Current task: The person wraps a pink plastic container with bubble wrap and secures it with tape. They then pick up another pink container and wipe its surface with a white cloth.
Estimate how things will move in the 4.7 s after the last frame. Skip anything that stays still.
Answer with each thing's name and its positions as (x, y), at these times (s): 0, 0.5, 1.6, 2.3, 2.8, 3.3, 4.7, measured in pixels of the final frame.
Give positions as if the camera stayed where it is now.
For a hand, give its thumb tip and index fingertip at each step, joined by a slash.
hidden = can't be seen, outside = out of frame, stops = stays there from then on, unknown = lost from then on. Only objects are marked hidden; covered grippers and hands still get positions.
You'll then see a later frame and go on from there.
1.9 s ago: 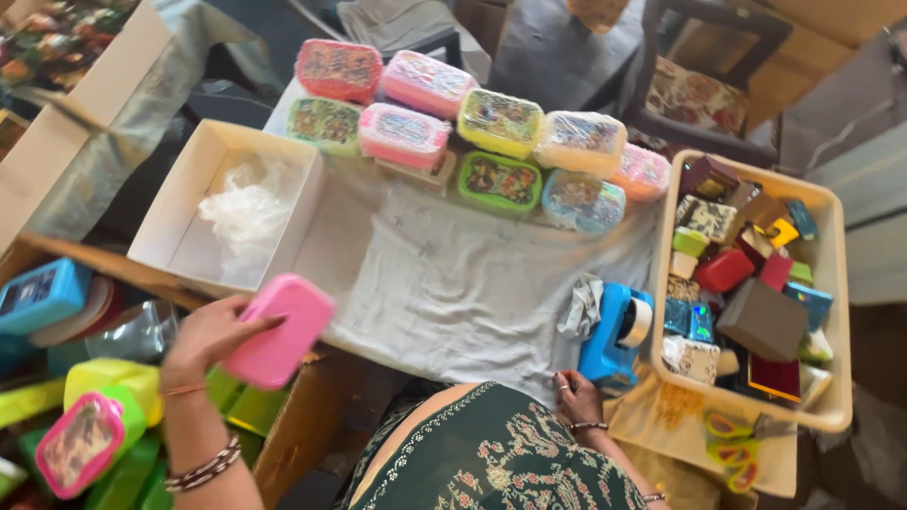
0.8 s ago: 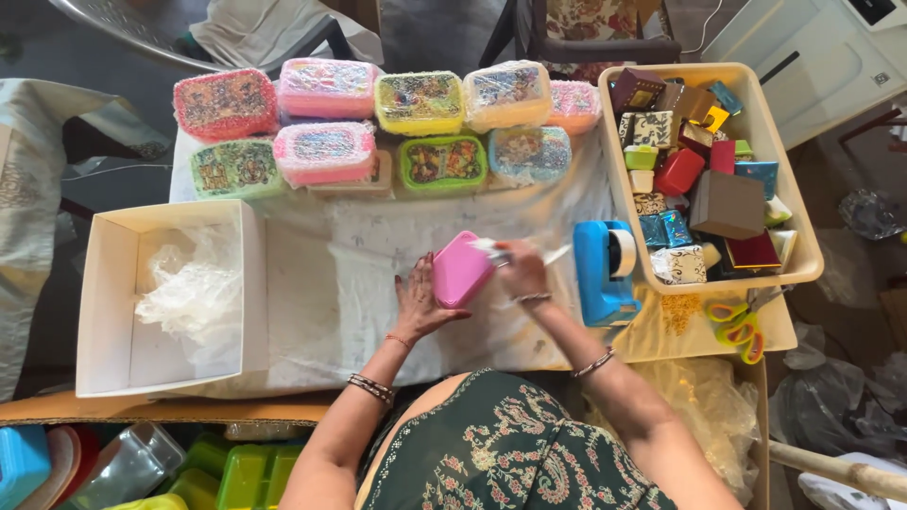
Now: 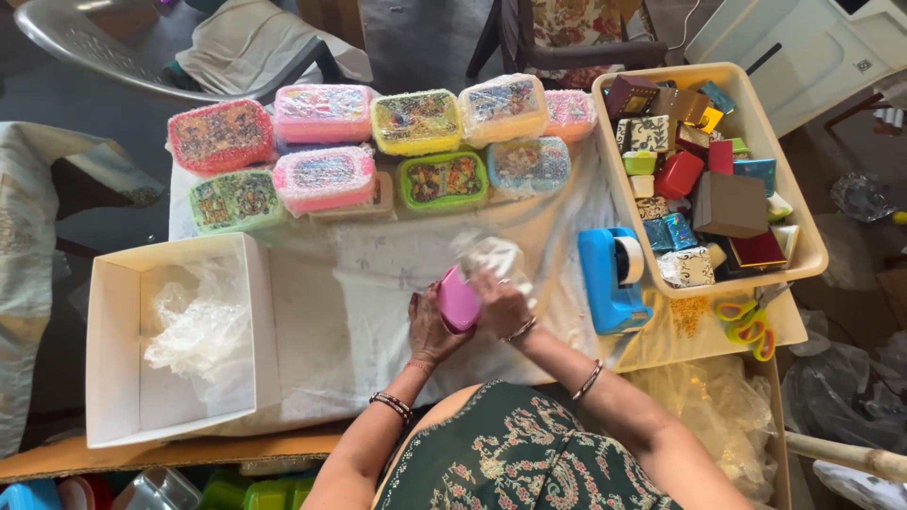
pink plastic lunch box with cartoon lid: (462, 296) hidden (451, 301) (471, 289) (472, 280) (464, 266) (471, 288)
white wiping cloth: (495, 265) (454, 276) (476, 273) (500, 256) (529, 290) (467, 284) (498, 263)
left hand: (473, 327)/(438, 281) (471, 327)/(444, 289) (464, 321)/(433, 277) (472, 328)/(439, 280) (438, 278)/(446, 289) (469, 304)/(437, 271) (475, 325)/(434, 282)
right hand: (483, 295)/(472, 269) (449, 300)/(440, 271) (461, 304)/(460, 270) (512, 277)/(512, 267) (539, 310)/(539, 289) (481, 287)/(485, 269) (501, 276)/(507, 259)

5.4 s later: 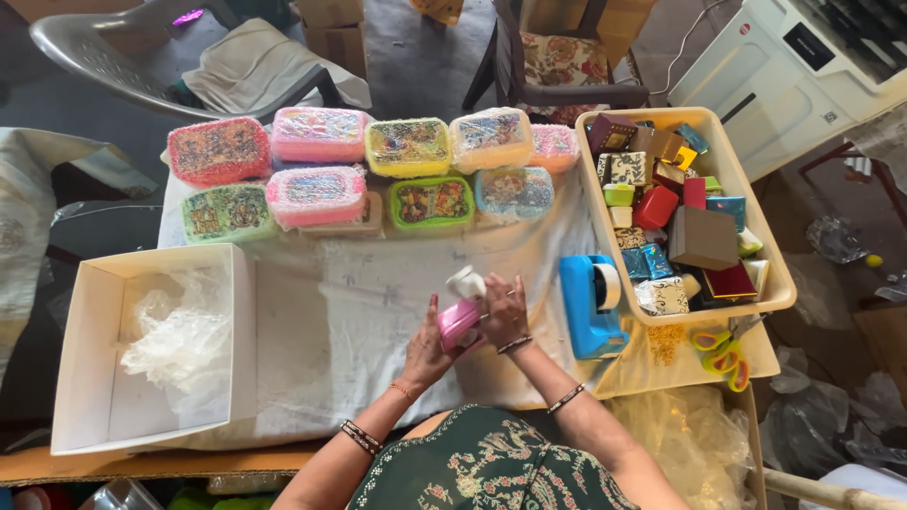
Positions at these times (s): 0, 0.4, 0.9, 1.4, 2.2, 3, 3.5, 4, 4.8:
pink plastic lunch box with cartoon lid: (461, 319) (467, 312) (466, 320) (474, 301) (485, 333) (492, 332) (484, 322) (513, 307) (491, 306)
white wiping cloth: (468, 285) (508, 282) (486, 280) (493, 297) (495, 324) (500, 325) (481, 302) (466, 312) (475, 293)
left hand: (468, 345)/(430, 294) (458, 334)/(438, 296) (468, 320)/(460, 300) (465, 314)/(450, 297) unknown
right hand: (477, 299)/(482, 280) (513, 286)/(524, 265) (485, 298)/(484, 276) (514, 291)/(497, 290) (500, 319)/(500, 316) (506, 318)/(508, 313) (498, 321)/(484, 298) (468, 326)/(473, 310) (478, 321)/(484, 292)

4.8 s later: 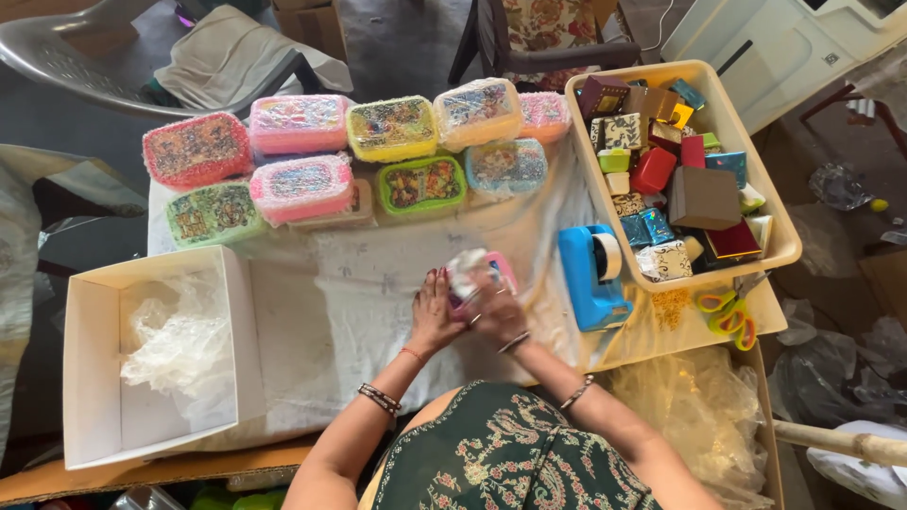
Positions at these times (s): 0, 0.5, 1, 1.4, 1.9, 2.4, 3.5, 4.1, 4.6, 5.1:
pink plastic lunch box with cartoon lid: (485, 285) (465, 287) (465, 288) (483, 278) (468, 286) (462, 288) (477, 293) (480, 288) (476, 290) (464, 303)
white wiping cloth: (468, 272) (484, 250) (474, 244) (449, 282) (492, 243) (471, 250) (501, 259) (465, 270) (485, 244) (479, 262)
left hand: (469, 317)/(439, 269) (468, 317)/(437, 267) (468, 317)/(433, 267) (464, 316)/(434, 267) (469, 318)/(432, 267) (469, 320)/(434, 267) (472, 308)/(440, 279) (462, 298)/(456, 287) (465, 295)/(454, 281) (459, 300)/(450, 290)
right hand: (473, 301)/(477, 271) (474, 283)/(477, 251) (468, 280)/(471, 247) (453, 320)/(450, 283) (481, 272)/(493, 239) (469, 288)/(473, 253) (504, 287)/(507, 258) (485, 299)/(478, 272) (499, 263)/(497, 240) (474, 294)/(466, 267)

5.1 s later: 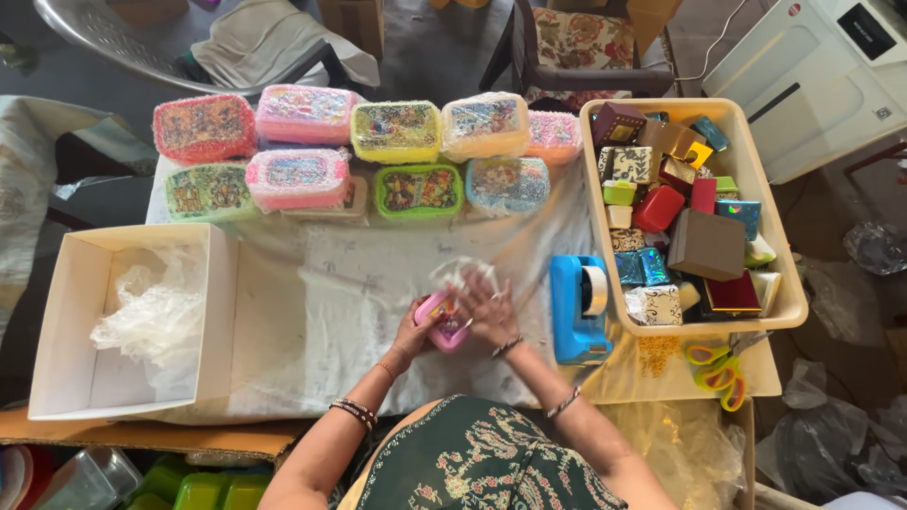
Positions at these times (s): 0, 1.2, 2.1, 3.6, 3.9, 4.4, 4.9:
pink plastic lunch box with cartoon lid: (446, 317) (461, 313) (443, 327) (437, 316) (437, 310) (461, 292) (449, 302)
white wiping cloth: (465, 279) (486, 277) (464, 300) (455, 280) (449, 278) (397, 298) (458, 254)
left hand: (442, 314)/(435, 302) (453, 330)/(442, 296) (450, 333)/(432, 276) (436, 307)/(429, 295) (434, 307)/(429, 295) (433, 312)/(425, 307) (435, 309)/(429, 295)
right hand: (456, 311)/(450, 282) (493, 291)/(498, 284) (436, 338)/(431, 301) (452, 304)/(457, 271) (455, 303)/(453, 273) (420, 315)/(407, 294) (485, 268)/(485, 267)

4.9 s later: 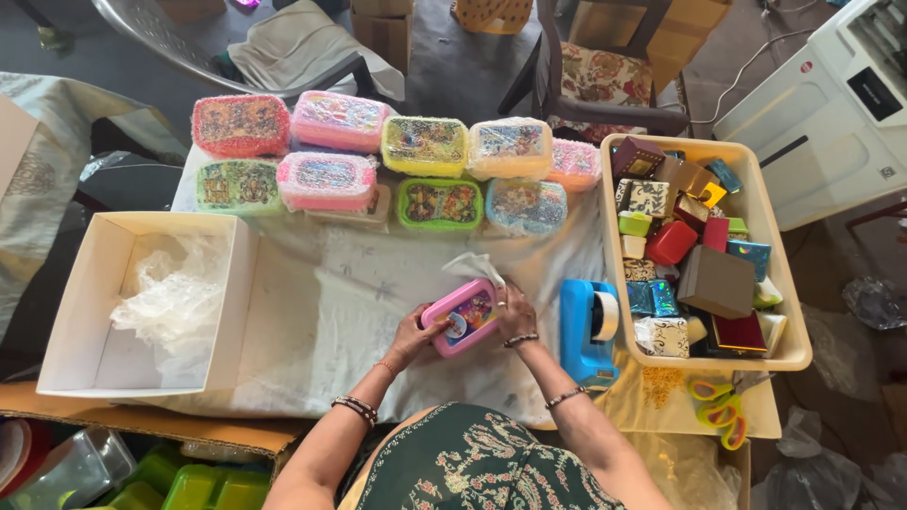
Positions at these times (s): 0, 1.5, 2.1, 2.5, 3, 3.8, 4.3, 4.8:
pink plastic lunch box with cartoon lid: (462, 316) (455, 316) (462, 313) (486, 309) (467, 315) (467, 316) (458, 317) (471, 327)
white wiping cloth: (475, 269) (457, 302) (486, 290) (458, 301) (496, 289) (499, 289) (471, 298) (503, 313)
left hand: (448, 321)/(443, 307) (452, 349)/(432, 285) (450, 341)/(436, 292) (453, 338)/(441, 288) (459, 347)/(439, 289) stops
right hand: (500, 286)/(499, 285) (458, 321)/(463, 315) (479, 315)/(475, 293) (441, 337)/(440, 305) (492, 310)/(495, 281) (492, 319)/(499, 288) (467, 314)/(461, 284) (507, 316)/(515, 296)

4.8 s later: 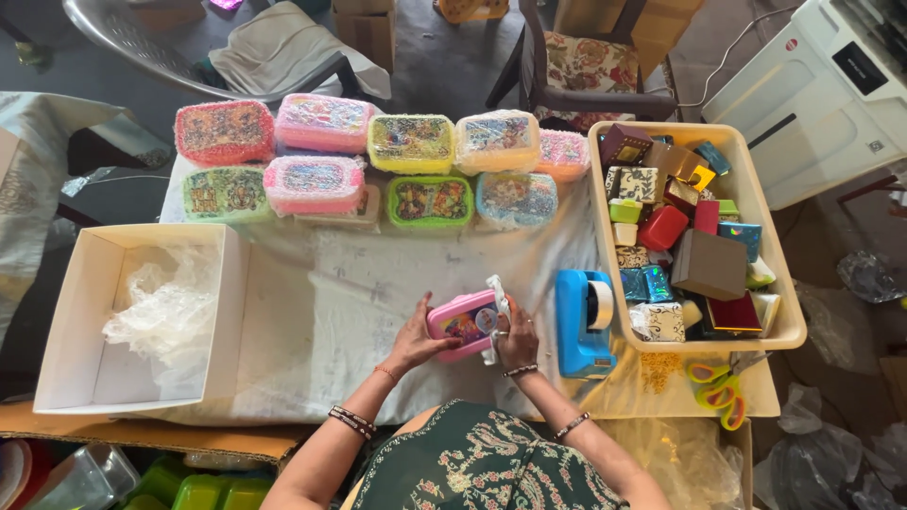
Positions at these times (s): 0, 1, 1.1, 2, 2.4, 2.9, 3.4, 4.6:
pink plastic lunch box with cartoon lid: (465, 324) (469, 306) (472, 304) (471, 325) (453, 302) (464, 305) (471, 301) (478, 313)
white wiping cloth: (496, 309) (485, 289) (489, 290) (501, 314) (478, 285) (496, 283) (486, 270) (504, 278)
left hand: (458, 344)/(430, 291) (468, 332)/(455, 301) (466, 331)/(454, 301) (454, 321)/(431, 281) (459, 319)/(439, 291) (467, 320)/(450, 292) (472, 320)/(451, 295) (468, 332)/(448, 304)
right hand: (500, 312)/(507, 292) (501, 271)/(498, 270) (508, 270)/(502, 272) (488, 330)/(491, 301) (450, 299)/(455, 271) (467, 290)/(466, 281) (495, 273)/(495, 267) (522, 279)/(506, 286)

